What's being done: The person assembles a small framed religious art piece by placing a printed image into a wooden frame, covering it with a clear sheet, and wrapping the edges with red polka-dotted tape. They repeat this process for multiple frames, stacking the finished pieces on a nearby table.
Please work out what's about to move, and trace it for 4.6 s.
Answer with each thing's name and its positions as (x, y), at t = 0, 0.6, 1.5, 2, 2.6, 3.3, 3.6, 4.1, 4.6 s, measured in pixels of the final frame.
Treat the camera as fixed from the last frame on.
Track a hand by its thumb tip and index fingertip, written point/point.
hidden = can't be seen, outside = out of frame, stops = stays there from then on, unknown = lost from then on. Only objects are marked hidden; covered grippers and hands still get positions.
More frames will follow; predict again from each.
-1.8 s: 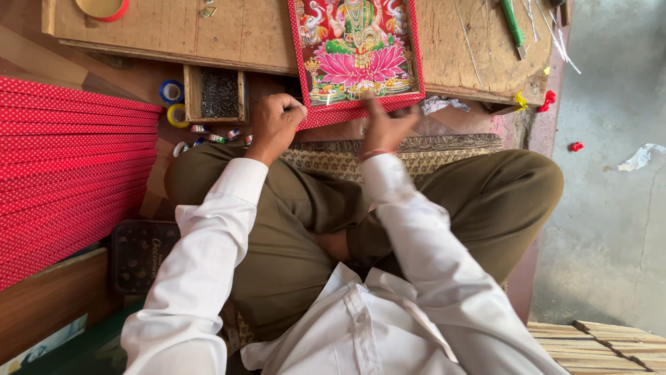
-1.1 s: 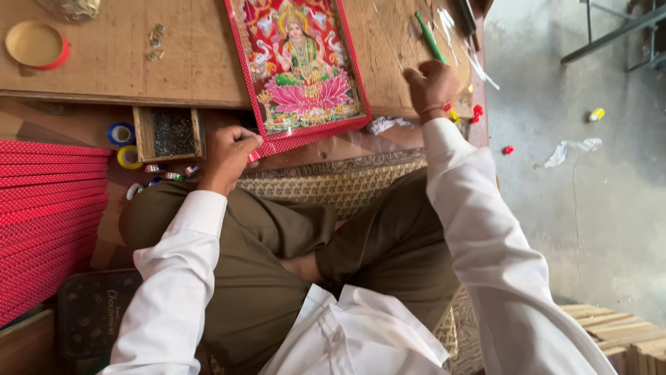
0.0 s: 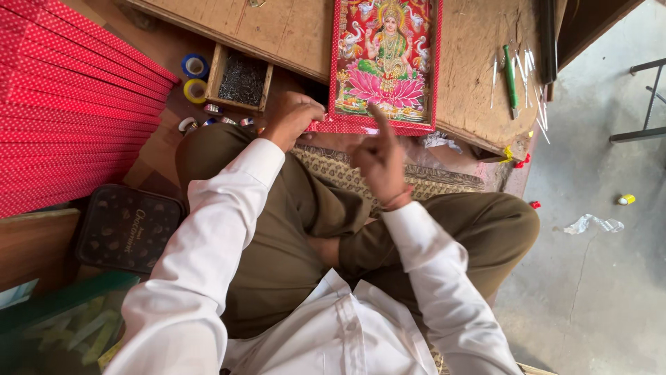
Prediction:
red goddess picture in red-taped frame: (385, 57) (385, 60) (385, 58) (385, 58) (383, 65) (408, 70) (436, 72) (376, 129) (393, 129)
red polka-dot tape roll: (310, 126) hidden hidden (276, 28) stops
thin clear glass strip: (421, 107) (320, 130) (547, 64) (500, 68) (480, 71) hidden hidden hidden hidden
left hand: (325, 112)/(327, 110) (329, 110)/(332, 112) (293, 34)/outside (305, 98)/(316, 108) (320, 108)/(324, 109) (368, 113)/(365, 111) (385, 104)/(377, 31) (337, 133)/(322, 115) (339, 109)/(336, 90)
right hand: (364, 148)/(377, 102) (337, 153)/(353, 105) (544, 94)/(534, 81) (484, 91)/(480, 93) (453, 103)/(458, 100) (410, 113)/(410, 103) (433, 144)/(437, 125) (428, 148)/(419, 122) (454, 132)/(453, 120)

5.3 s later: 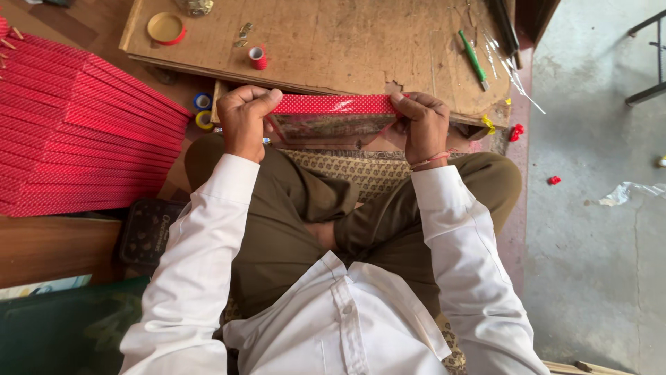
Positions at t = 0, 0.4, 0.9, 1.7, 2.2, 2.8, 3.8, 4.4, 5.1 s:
red goddess picture in red-taped frame: (333, 117) (339, 112) (335, 117) (320, 114) (324, 104) (332, 122) (307, 114) (286, 112) (275, 107)
left hand: (279, 90)/(276, 100) (284, 93)/(281, 101) (285, 90)/(280, 100) (286, 87)/(284, 88) (287, 83)/(288, 77) (362, 125)/(381, 93) (350, 92)/(354, 79) (311, 75)/(306, 76) (280, 85)/(285, 60)
right hand: (400, 95)/(399, 103) (402, 94)/(400, 101) (404, 94)/(400, 97) (327, 107)/(323, 90) (333, 111)/(332, 86) (405, 88)/(401, 97) (343, 112)/(345, 101) (309, 114)/(316, 99) (291, 110)/(298, 93)

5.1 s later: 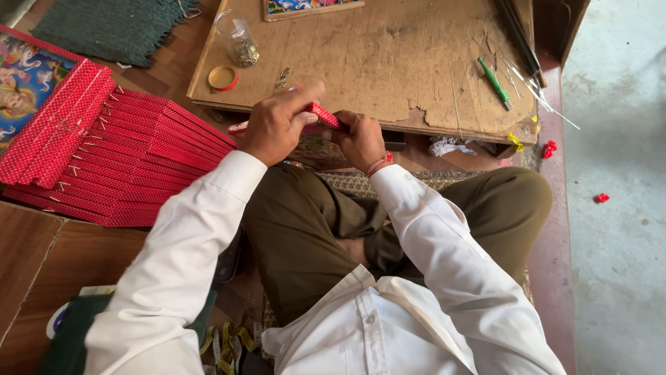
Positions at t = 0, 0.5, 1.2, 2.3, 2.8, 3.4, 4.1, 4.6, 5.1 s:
red goddess picture in red-taped frame: (310, 133) (309, 138) (331, 142) (337, 116) (273, 65) outside outside (32, 96) hidden
left hand: (314, 115)/(318, 94) (331, 119)/(333, 106) (292, 131)/(280, 119) (251, 157)/(268, 169) (197, 139)/(217, 152) outside outside (213, 67)/(202, 55) (312, 38)/(311, 13)
right hand: (324, 136)/(330, 121) (343, 94)/(337, 88) (364, 112)/(364, 107) (453, 23)/(424, 34) (358, 174)/(348, 164) (440, 165)/(436, 162) (435, 168)/(432, 166) (402, 144)/(402, 136) (406, 134)/(420, 118)

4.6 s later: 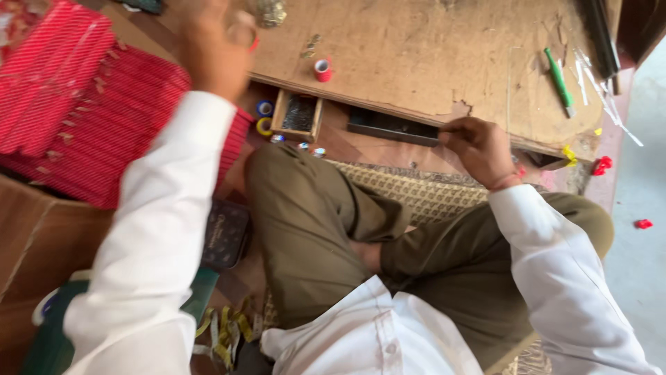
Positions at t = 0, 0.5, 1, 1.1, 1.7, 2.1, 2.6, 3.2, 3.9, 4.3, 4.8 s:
blue goddess picture in wooden frame: outside outside outside outside (423, 67) (419, 72) (419, 79) (417, 73) stops
red polka-dot tape roll: (323, 71) (323, 71) (323, 71) (323, 71) (323, 71) (323, 72) (303, 73) (300, 67) stops
left hand: (241, 25)/(229, 8) outside outside (394, 10)/(400, 2) (379, 110)/(382, 99) (328, 83)/(323, 72) (296, 81)/(298, 73) (287, 188)/(282, 178) (99, 325)/(56, 317) (83, 322)/(65, 318) (9, 306)/outside
right hand: (445, 140)/(445, 130) (448, 126)/(466, 109) (492, 140)/(505, 120) (507, 138)/(514, 116) (496, 113)/(511, 99) (441, 134)/(438, 115) (439, 129)/(431, 124) (419, 132)/(423, 121) (412, 148)/(415, 137) (412, 142)/(416, 131) (418, 142)/(422, 133)

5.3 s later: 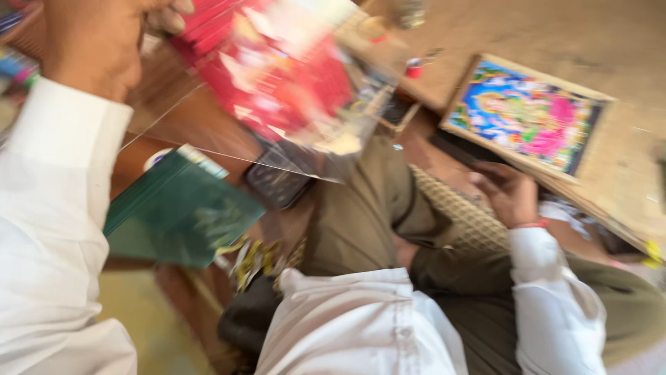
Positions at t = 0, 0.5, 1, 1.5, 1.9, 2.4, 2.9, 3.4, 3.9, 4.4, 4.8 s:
blue goddess picture in wooden frame: (526, 117) (526, 117) (526, 117) (523, 131) (518, 130) (518, 129) (515, 129) (511, 130) (506, 128) (512, 133) (513, 131)
clear cover sheet: (315, 147) (465, 109) (521, 123) (523, 131) (519, 130) (518, 129) (515, 128) (511, 129) (507, 127) (504, 137) (514, 130)
right hand: (474, 178)/(477, 167) (559, 175)/(538, 157) (594, 169)/(590, 159) (579, 193)/(596, 188) (547, 210)/(579, 193) (552, 208)/(575, 191) (551, 205)/(576, 189) (549, 203)/(573, 188) (517, 178)/(564, 156) (504, 182)/(551, 156) (503, 181)/(551, 156)

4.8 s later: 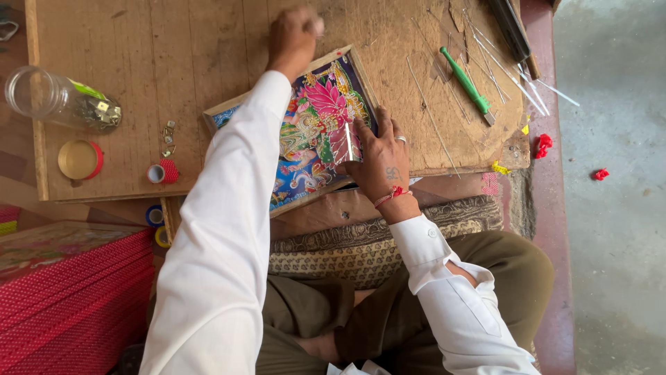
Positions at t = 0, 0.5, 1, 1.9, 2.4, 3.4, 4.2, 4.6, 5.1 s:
blue goddess picture in wooden frame: (305, 132) (310, 132) (306, 133) (297, 135) (295, 135) (285, 151) stops
red polka-dot tape roll: (162, 172) (162, 172) (162, 172) (162, 172) (162, 172) (190, 162) (320, 232) (255, 233) (234, 231)
clear cover sheet: (305, 132) (310, 132) (308, 133) (297, 136) (293, 138) (285, 151) stops
left hand: (320, 14)/(317, 16) (330, 35)/(329, 31) (311, 10)/(310, 8) (269, 91)/(254, 61) (269, 202)/(259, 183) (205, 162)/(196, 156) (337, 236)/(324, 228) (287, 225)/(271, 224) (261, 217)/(244, 218)
right hand: (342, 173)/(357, 118) (340, 173)/(355, 119) (341, 172)/(355, 119) (340, 165)/(356, 112) (389, 148)/(390, 118) (348, 215)/(352, 188) (337, 219)/(339, 216) (397, 154)/(401, 157) (415, 145)/(417, 146)

